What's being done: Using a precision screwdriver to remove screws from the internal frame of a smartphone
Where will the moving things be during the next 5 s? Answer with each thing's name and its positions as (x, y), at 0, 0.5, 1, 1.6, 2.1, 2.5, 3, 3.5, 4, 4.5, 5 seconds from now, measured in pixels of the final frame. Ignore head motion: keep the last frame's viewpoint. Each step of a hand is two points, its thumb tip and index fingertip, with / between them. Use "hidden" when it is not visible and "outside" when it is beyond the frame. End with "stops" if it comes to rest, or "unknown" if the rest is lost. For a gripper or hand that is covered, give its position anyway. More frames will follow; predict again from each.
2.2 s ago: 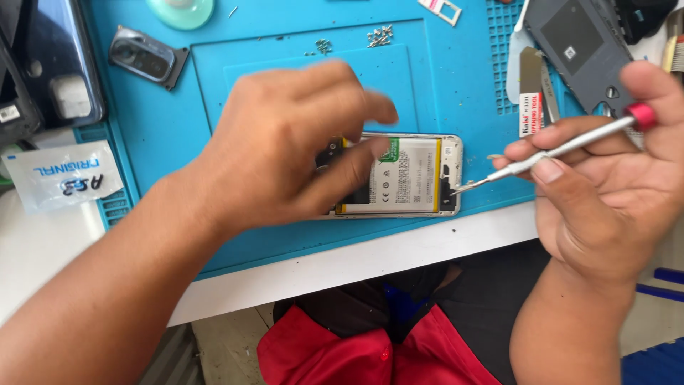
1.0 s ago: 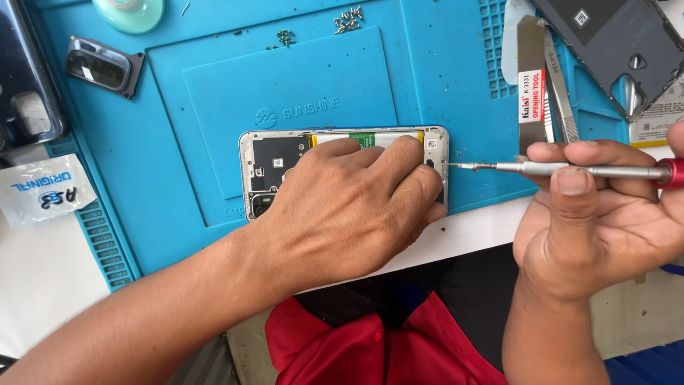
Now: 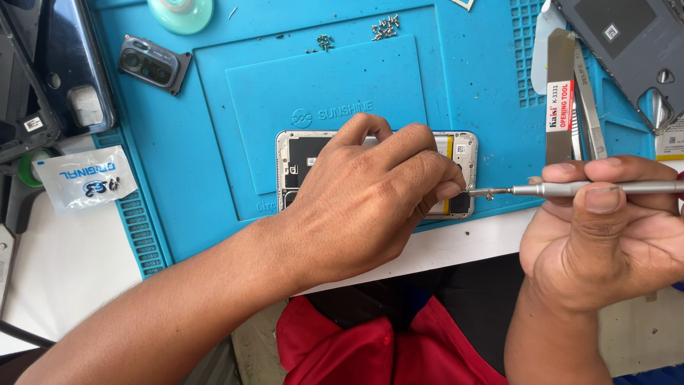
silver precision screwdriver with red cap: (582, 189) (576, 187) (573, 186) (576, 200) (568, 218) (554, 218) (575, 211) (568, 213) (567, 220) (558, 221) (558, 219)
left hand: (444, 179)/(449, 179) (448, 181)/(437, 180) (444, 184)/(442, 185) (435, 206)/(433, 227) (452, 223)/(441, 245) (449, 221)/(438, 238) (450, 215)/(450, 214) (428, 299)/(424, 308) (423, 311)/(412, 319) (428, 313)/(417, 316) (435, 279)/(413, 294)
right hand: (604, 182)/(659, 171) (594, 179)/(640, 167) (597, 175)/(653, 158) (619, 198)/(606, 193) (579, 195)/(564, 182) (528, 185)/(516, 175) (538, 195)/(535, 212) (616, 207)/(609, 203) (577, 203)/(586, 211) (542, 204)/(557, 204) (541, 214)/(536, 200)

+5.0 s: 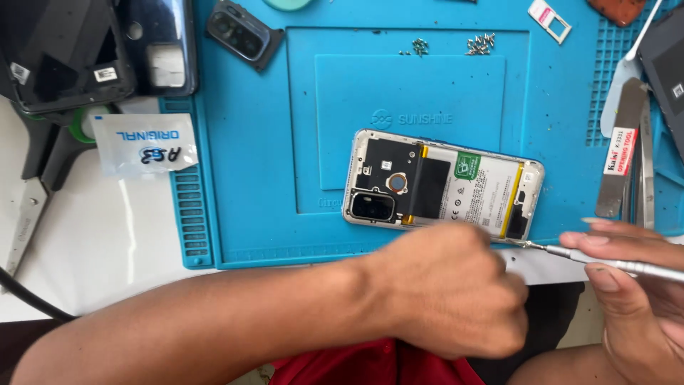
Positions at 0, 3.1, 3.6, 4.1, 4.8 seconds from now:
silver precision screwdriver with red cap: (620, 265) hidden hidden hidden (642, 256)
left hand: (494, 306)/(469, 318) (385, 224)/(381, 126) (382, 224)/(382, 124) (383, 230)/(380, 129) (380, 234)/(353, 153)

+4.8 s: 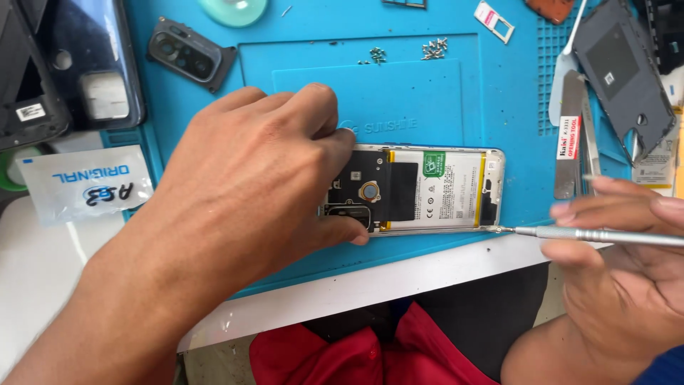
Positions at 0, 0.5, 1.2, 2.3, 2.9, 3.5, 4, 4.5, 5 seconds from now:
silver precision screwdriver with red cap: (604, 235) (612, 241) (568, 215) (558, 209) (570, 225) (578, 232) (610, 245) (609, 248) (609, 251)
opened smartphone with exposed battery: (404, 189) (425, 187) (441, 189) stops
left hand: (360, 244)/(323, 165) (432, 222)/(401, 194) (453, 203)/(446, 216) (449, 207)/(438, 204) (449, 200)/(448, 199) (440, 222)/(457, 194) (412, 166)/(424, 130) (406, 161)/(418, 127) (404, 159)/(416, 128)
right hand: (558, 236)/(658, 203) (583, 233)/(644, 220) (548, 202)/(643, 176) (563, 200)/(643, 190) (564, 224)/(664, 216) (579, 230)/(571, 223) (604, 227)/(603, 229) (592, 229)/(598, 234) (598, 234)/(602, 230)

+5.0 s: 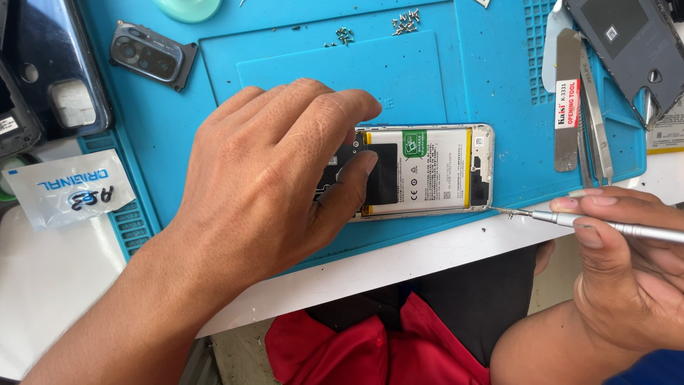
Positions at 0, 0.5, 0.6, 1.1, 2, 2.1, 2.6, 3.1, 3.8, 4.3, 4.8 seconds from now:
silver precision screwdriver with red cap: (607, 227) (604, 225) (605, 222) (612, 214) (648, 189) (645, 190) (641, 190) (624, 215) (553, 247) (563, 231) (559, 221)
opened smartphone with exposed battery: (388, 172) (388, 172) (388, 172) (392, 174) (425, 168) stops
left hand: (365, 145)/(370, 112) (366, 144)/(371, 114) (366, 146)/(370, 111) (339, 229)/(328, 121) (382, 224)/(361, 131) (381, 226)/(360, 129) (382, 228)/(363, 126) (422, 219)/(410, 162) (423, 208)/(427, 206) (411, 195)/(425, 190) (408, 199)/(425, 191)
right hand: (594, 209)/(600, 204) (577, 205)/(588, 208) (567, 221)/(574, 197) (562, 211)/(668, 174) (603, 185)/outside (619, 208)/(656, 154) (597, 183)/(585, 180) (603, 198)/(602, 203) (497, 221)/(639, 246) (549, 224)/outside (534, 214)/(682, 229)

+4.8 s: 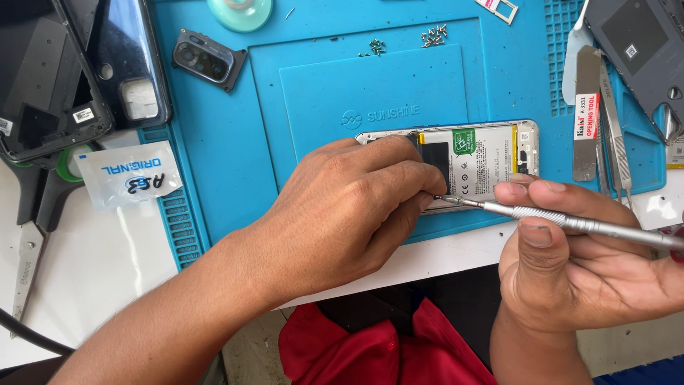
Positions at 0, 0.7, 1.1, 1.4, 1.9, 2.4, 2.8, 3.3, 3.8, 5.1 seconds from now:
silver precision screwdriver with red cap: (566, 221) (472, 165) (453, 153) (431, 145) (446, 128) (449, 142) (441, 147) (444, 145) (428, 159) (524, 119)
left hand: (424, 195)/(440, 189) (353, 112)/(328, 120) (359, 119)/(334, 131) (352, 116)/(329, 130) (354, 122)/(333, 137) (356, 121)/(344, 132) (356, 124)/(339, 137) (357, 124)/(339, 138) (358, 126)/(336, 142) (389, 138)/(384, 142)
right hand: (543, 216)/(681, 228) (431, 156)/(547, 100) (423, 157)/(516, 84) (400, 167)/(463, 87) (431, 138)/(495, 51) (425, 156)/(478, 81) (408, 162)/(469, 99) (400, 185)/(478, 97) (396, 173)/(458, 118) (473, 109)/(623, 69)

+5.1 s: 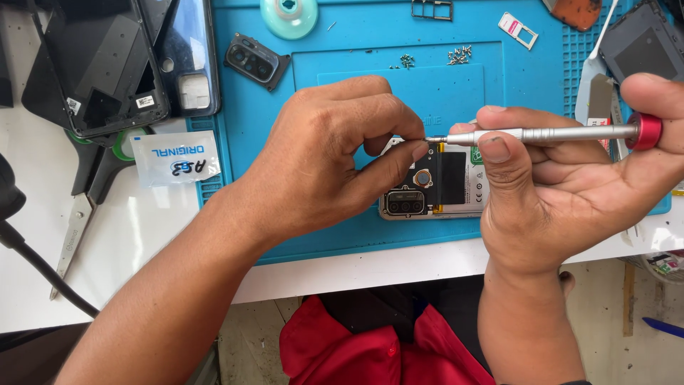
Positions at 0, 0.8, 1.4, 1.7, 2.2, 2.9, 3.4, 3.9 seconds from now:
silver precision screwdriver with red cap: (543, 135) (566, 139) (557, 134) (511, 134) (488, 130) (414, 89) (420, 101) (433, 98)
left hand: (420, 143)/(416, 147) (405, 127)/(412, 136) (402, 128)/(416, 134) (393, 167)/(392, 105) (406, 228)/(370, 148) (399, 233)/(373, 141) stops
right hand: (498, 123)/(633, 98) (540, 122)/(670, 120) (520, 118)/(666, 98) (476, 125)/(606, 86) (455, 123)/(575, 69) (408, 110)/(404, 9) (396, 120)/(415, 45) (407, 116)/(434, 36)

